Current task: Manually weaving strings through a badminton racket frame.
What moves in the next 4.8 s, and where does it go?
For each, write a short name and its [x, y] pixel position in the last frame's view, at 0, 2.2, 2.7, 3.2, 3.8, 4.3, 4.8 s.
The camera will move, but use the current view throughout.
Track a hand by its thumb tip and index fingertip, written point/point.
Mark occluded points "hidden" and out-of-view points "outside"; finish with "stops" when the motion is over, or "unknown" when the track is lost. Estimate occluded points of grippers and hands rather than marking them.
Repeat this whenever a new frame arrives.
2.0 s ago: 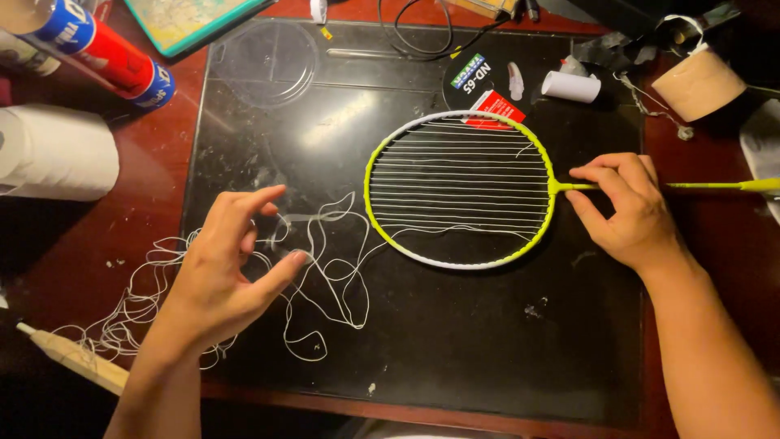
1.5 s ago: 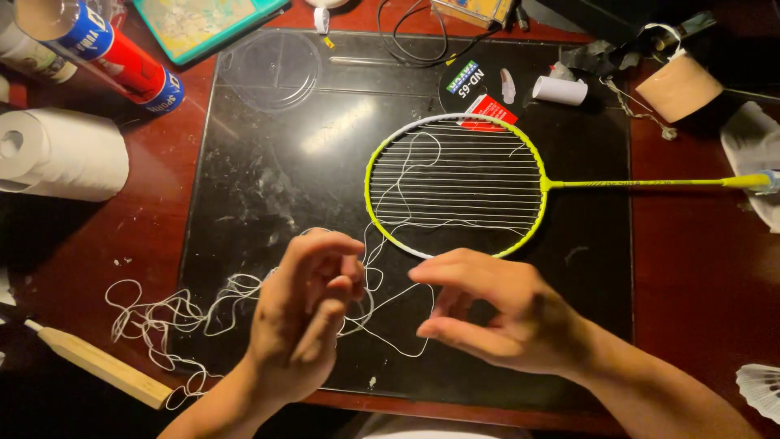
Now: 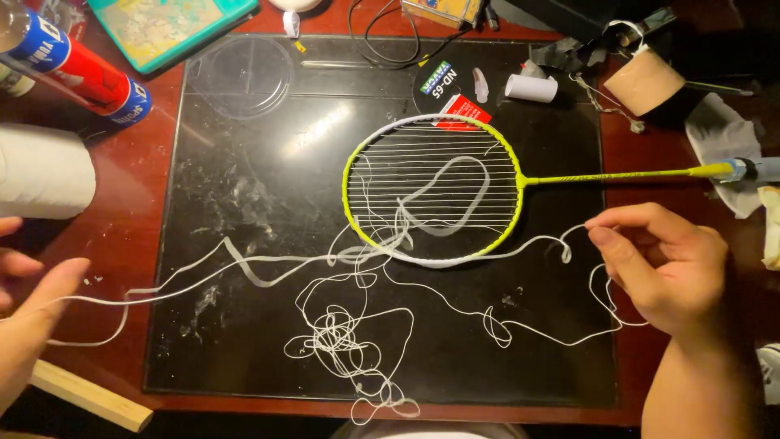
long white racket string: [339, 317] [235, 286] [404, 272] [375, 276] [393, 281] [440, 313] [308, 295]
right hand: [601, 234]/[601, 225] [501, 300]/[523, 220] [607, 159]/[614, 149] [777, 129]/[751, 143] [558, 248]/[517, 237] [533, 342]/[495, 300] [607, 270]/[595, 269]

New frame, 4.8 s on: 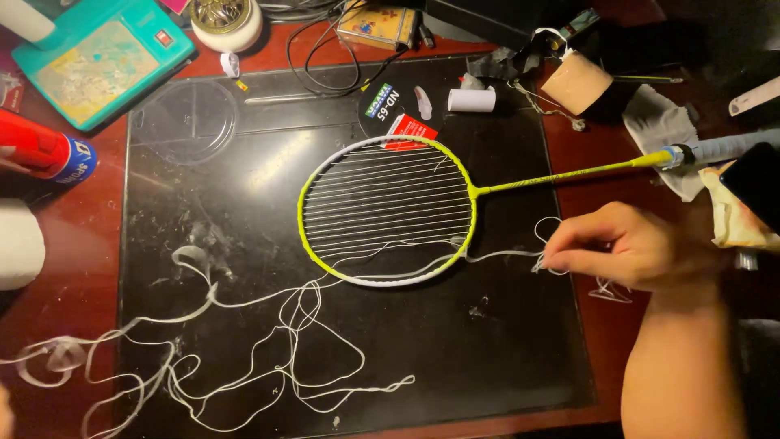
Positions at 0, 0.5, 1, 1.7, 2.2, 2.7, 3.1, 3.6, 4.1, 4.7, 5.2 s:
long white racket string: [268, 329] [279, 324] [220, 330] [293, 318] [267, 326] [263, 321] [280, 321] [273, 315] [234, 324] [240, 316] [242, 316]
right hand: [557, 267]/[547, 267] [505, 330]/[510, 326] [560, 249]/[551, 249] [487, 315]/[482, 306] [515, 270]/[509, 266] [510, 239]/[499, 234] [432, 370]/[429, 357] [473, 317]/[467, 311] [470, 286]/[460, 280] [420, 358]/[419, 345] [440, 312]/[421, 289]

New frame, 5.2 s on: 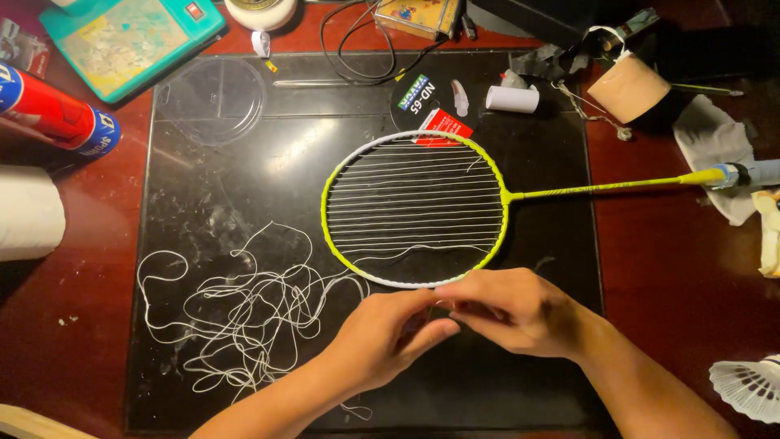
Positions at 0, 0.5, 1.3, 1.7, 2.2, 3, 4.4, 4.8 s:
yellow and white badminton racket: [416, 209] [416, 209] [416, 209] [416, 209] [415, 190] [416, 193] stops
long white racket string: [256, 315] [237, 307] [241, 302] [241, 299] stops
left hand: [453, 334]/[447, 311] [369, 373]/[357, 350] [375, 331]/[375, 326] [386, 336]/[380, 328] [355, 301]/[348, 292] [378, 309]/[381, 292] [359, 279]/[349, 281] [362, 283]/[351, 287]
right hand: [461, 324]/[442, 299] [442, 317]/[434, 305] [401, 323]/[402, 309] [397, 329]/[399, 318] [404, 298]/[402, 267] [413, 278]/[411, 265] stops

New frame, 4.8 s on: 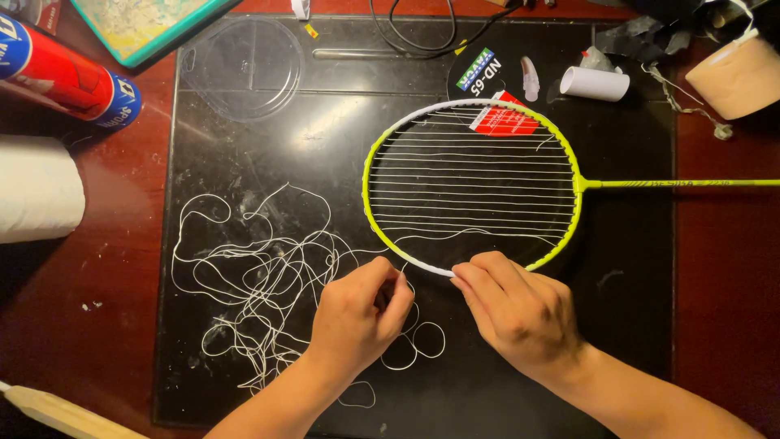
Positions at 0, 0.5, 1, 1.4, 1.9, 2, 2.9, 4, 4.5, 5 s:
yellow and white badminton racket: [472, 189] [467, 196] [467, 201] [469, 201] [467, 202] [468, 205] [475, 211] stops
long white racket string: [271, 290] [269, 282] [274, 279] [273, 278] [276, 276] [283, 278] [312, 274] stops
left hand: [406, 280]/[393, 283] [404, 279]/[398, 256] [415, 283]/[407, 271] [421, 285]/[408, 273] [423, 285]/[410, 272] [421, 288]/[407, 284] [528, 316]/[532, 297] [526, 320]/[528, 304] stops
right hand: [459, 278]/[466, 268] [457, 289]/[461, 276] [441, 276]/[428, 258] [443, 272]/[439, 263] [558, 299]/[559, 292] [558, 308]/[561, 302] [576, 278]/[578, 251] [590, 249]/[582, 228] [592, 254]/[583, 238] [589, 263]/[581, 250]

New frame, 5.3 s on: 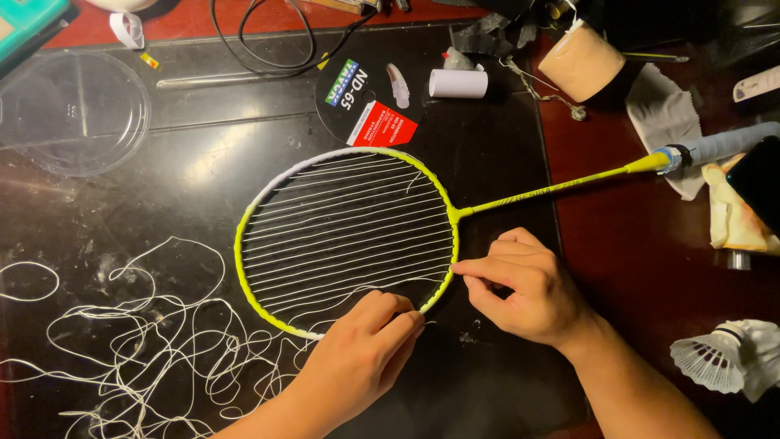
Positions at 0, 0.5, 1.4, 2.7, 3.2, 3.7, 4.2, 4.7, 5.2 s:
yellow and white badminton racket: [347, 243] [347, 242] [349, 239] [345, 231] [343, 229] [348, 235] [356, 222] [345, 216] [340, 210]
long white racket string: [168, 351] [167, 352] [165, 348] [150, 344] [132, 360] [99, 386] [144, 382] [138, 381] [133, 382]
left hand: [419, 341]/[420, 324] [419, 340]/[421, 323] [423, 301]/[425, 288] [414, 311]/[408, 299] [413, 310]/[402, 299] [260, 269]/[222, 247] [256, 271]/[264, 272] [248, 273]/[251, 282] [248, 279]/[246, 286]
right hand: [469, 279]/[460, 270] [467, 295]/[455, 287] [466, 279]/[464, 274] [564, 272]/[576, 268] [466, 303]/[471, 290] [453, 287]/[453, 278] [470, 274]/[489, 280] [627, 225]/[637, 246] [463, 281]/[477, 273]

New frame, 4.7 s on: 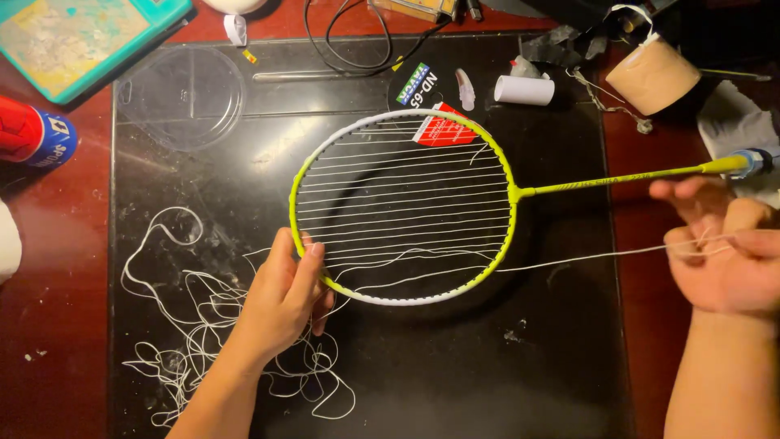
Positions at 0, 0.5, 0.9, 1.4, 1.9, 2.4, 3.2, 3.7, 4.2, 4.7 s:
long white racket string: [217, 332] [215, 329] [222, 318] [233, 334] [241, 332] [244, 324] [236, 331] [241, 331] [240, 333] [228, 330]
left hand: [317, 247]/[317, 257] [316, 252]/[313, 259] [317, 255]/[314, 260] [310, 250]/[310, 256] [316, 252]/[314, 253] [327, 247]/[321, 254] [313, 242]/[318, 252] [322, 248]/[324, 254] [360, 294]/[325, 255] [331, 301]/[324, 257]
right hand: [692, 238]/[701, 258] [511, 281]/[526, 274] [688, 240]/[698, 232] [542, 316]/[533, 312] [556, 256]/[561, 248] [776, 197]/outside [520, 273]/[522, 265] [554, 251]/[572, 254] [557, 250]/[557, 253] [558, 245]/[565, 256]

